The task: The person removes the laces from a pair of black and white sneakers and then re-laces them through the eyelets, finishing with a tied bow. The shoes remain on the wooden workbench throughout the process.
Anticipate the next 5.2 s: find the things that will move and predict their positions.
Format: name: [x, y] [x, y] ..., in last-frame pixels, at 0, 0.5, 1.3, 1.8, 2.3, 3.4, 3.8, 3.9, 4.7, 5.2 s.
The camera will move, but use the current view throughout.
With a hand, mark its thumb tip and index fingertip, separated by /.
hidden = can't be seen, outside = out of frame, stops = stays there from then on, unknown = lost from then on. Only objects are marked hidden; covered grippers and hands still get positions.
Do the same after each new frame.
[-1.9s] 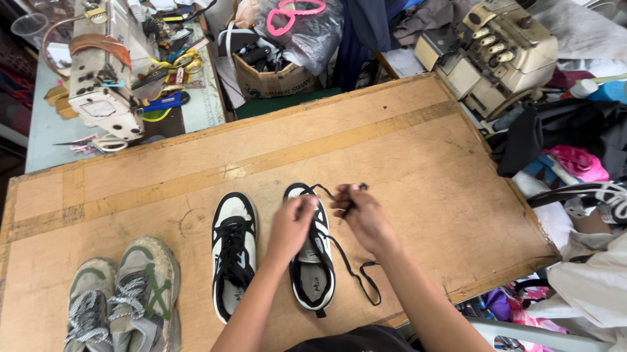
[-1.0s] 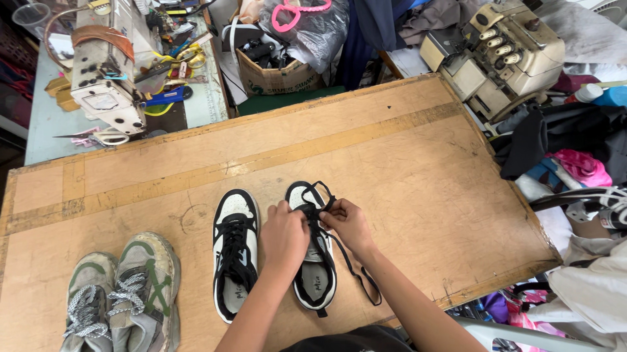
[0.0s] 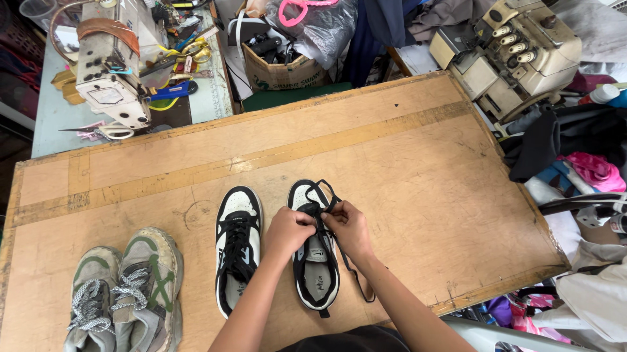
black shoelace: [322, 211] [321, 212] [300, 222] [312, 213] [288, 227] [302, 230] [304, 230] [305, 230] [336, 214] [345, 188]
left hand: [314, 228]/[313, 224] [313, 224]/[310, 220] [182, 200]/[183, 202] [308, 223]/[296, 224] [239, 209]/[247, 222] [286, 242]/[288, 251] [291, 245]/[287, 255] [290, 252]/[286, 253] [283, 260]/[276, 254] [339, 188]/[338, 196]
right hand: [323, 215]/[327, 214] [319, 219]/[324, 219] [318, 230]/[329, 211] [312, 227]/[330, 211] [318, 227]/[333, 213] [322, 226]/[334, 212] [319, 227]/[333, 228] [320, 232]/[334, 247] [463, 157]/[456, 169] [375, 181]/[376, 200]

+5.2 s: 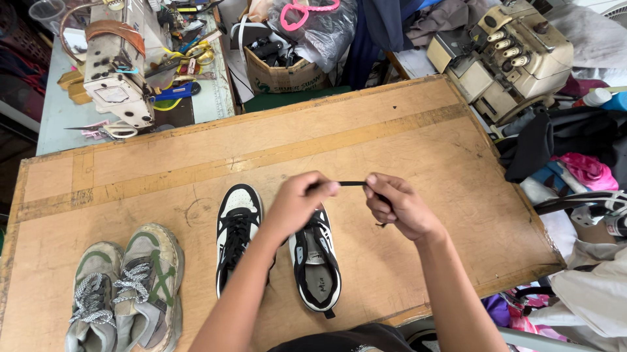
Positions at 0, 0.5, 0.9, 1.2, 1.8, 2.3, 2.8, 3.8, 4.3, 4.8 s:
black and white sneaker: [313, 249] [313, 249] [313, 246] [310, 245] [312, 246] [311, 248] [312, 242] stops
black shoelace: [343, 185] [324, 199] [312, 213] [309, 213] [312, 214] [312, 215] [298, 219] [304, 217] stops
left hand: [337, 185]/[336, 193] [303, 198]/[296, 198] [311, 236]/[308, 232] [311, 234]/[307, 228] [312, 231]/[309, 229] [310, 231]/[308, 231] [263, 228]/[261, 227] [326, 279]/[321, 274] [309, 225]/[303, 228] [318, 248]/[310, 250]
right hand: [372, 177]/[373, 196] [361, 204]/[345, 207] [322, 221]/[319, 214] [318, 218]/[317, 215] [316, 222]/[314, 218] [318, 256]/[332, 226] [334, 237]/[346, 218] [328, 236]/[339, 217] stops

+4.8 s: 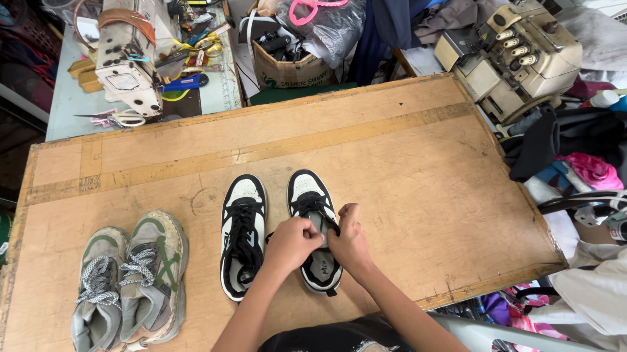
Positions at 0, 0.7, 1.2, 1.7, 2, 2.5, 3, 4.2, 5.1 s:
black shoelace: [312, 209] [305, 216] [296, 208] [274, 204] [286, 201] [288, 198] [288, 207] [278, 212] [289, 210]
left hand: [322, 239]/[314, 242] [295, 219]/[295, 226] [282, 200]/[287, 206] [265, 178]/[273, 176] [240, 186]/[247, 181] [237, 196]/[237, 197] [313, 226]/[295, 220] [305, 228]/[297, 224] [301, 226]/[297, 224]
right hand: [333, 231]/[345, 212] [321, 238]/[328, 228] [287, 296]/[289, 297] [262, 233]/[266, 240] [316, 200]/[314, 212] [336, 186]/[332, 180] [304, 211]/[298, 198] [293, 215]/[276, 200] [305, 226]/[309, 219]

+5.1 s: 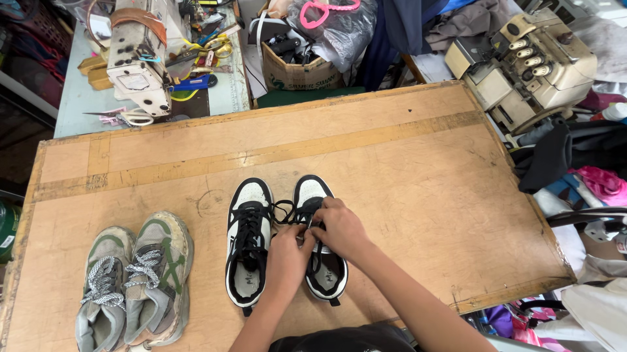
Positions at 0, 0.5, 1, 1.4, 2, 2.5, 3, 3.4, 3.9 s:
black shoelace: [298, 214] [328, 219] [315, 218] [344, 218] [324, 216] [332, 220] [329, 217] [320, 216] [311, 215]
left hand: [310, 232]/[305, 228] [307, 230]/[301, 235] [311, 236]/[303, 233] [309, 234]/[299, 235] [310, 234]/[301, 234] [312, 236]/[303, 226] [326, 243]/[321, 240] [307, 213]/[312, 224] [273, 201]/[277, 205]
right hand: [314, 231]/[318, 224] [408, 222]/[409, 225] [334, 221]/[332, 218] [394, 216]/[387, 216] [331, 222]/[335, 219] [357, 222]/[357, 222] [349, 223]/[346, 219] [330, 224]/[329, 222] [348, 207]/[338, 217]

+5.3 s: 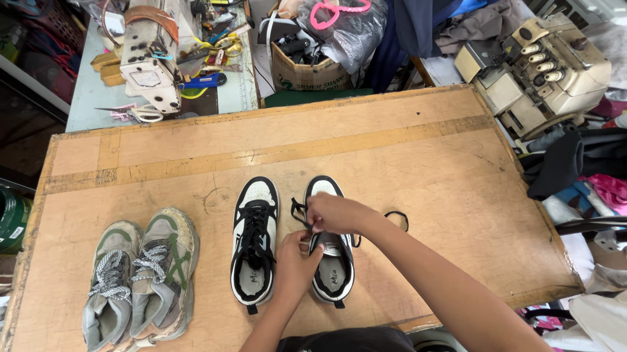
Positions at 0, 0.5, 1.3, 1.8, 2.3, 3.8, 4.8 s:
black shoelace: [304, 214] [308, 217] [325, 219] [352, 233] [325, 221] [356, 207] [344, 216]
left hand: [322, 246]/[309, 236] [326, 246]/[308, 231] [316, 244]/[305, 242] [324, 242]/[305, 237] [319, 244]/[304, 232] [335, 233]/[338, 213] [336, 240]/[335, 229]
right hand: [317, 231]/[316, 229] [324, 228]/[308, 225] [343, 234]/[346, 235] [393, 229]/[398, 219] [327, 241]/[331, 237] [404, 175]/[410, 193] [376, 187]/[362, 185]

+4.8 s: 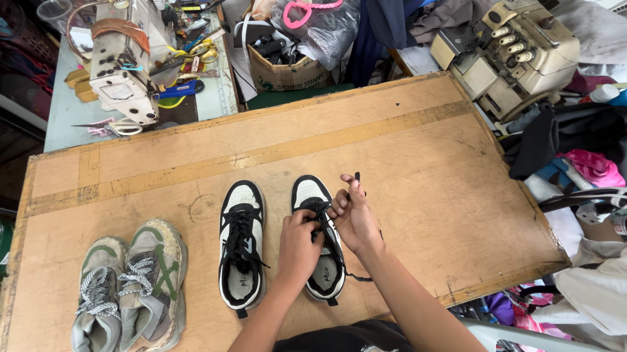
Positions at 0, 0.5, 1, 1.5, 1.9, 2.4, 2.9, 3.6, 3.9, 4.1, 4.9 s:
black shoelace: [327, 212] [326, 212] [326, 212] [320, 213] [319, 213] [300, 229] [320, 214] [311, 227] [310, 226] [309, 225] [302, 227]
left hand: [321, 236]/[320, 226] [320, 235]/[319, 226] [321, 235]/[319, 226] [320, 234]/[317, 227] [316, 232]/[311, 228] [182, 207]/[180, 208] [317, 230]/[315, 226] [307, 255]/[303, 261] [294, 253]/[292, 258] [308, 269]/[313, 270] [269, 221]/[276, 236]
right hand: [356, 180]/[342, 179] [347, 180]/[333, 182] [344, 180]/[331, 183] [331, 198]/[325, 195] [322, 243]/[345, 213] [340, 234]/[350, 220] [331, 234]/[340, 223] [332, 234]/[340, 220] [333, 237]/[336, 222] [321, 245]/[319, 234] [319, 247]/[322, 236]

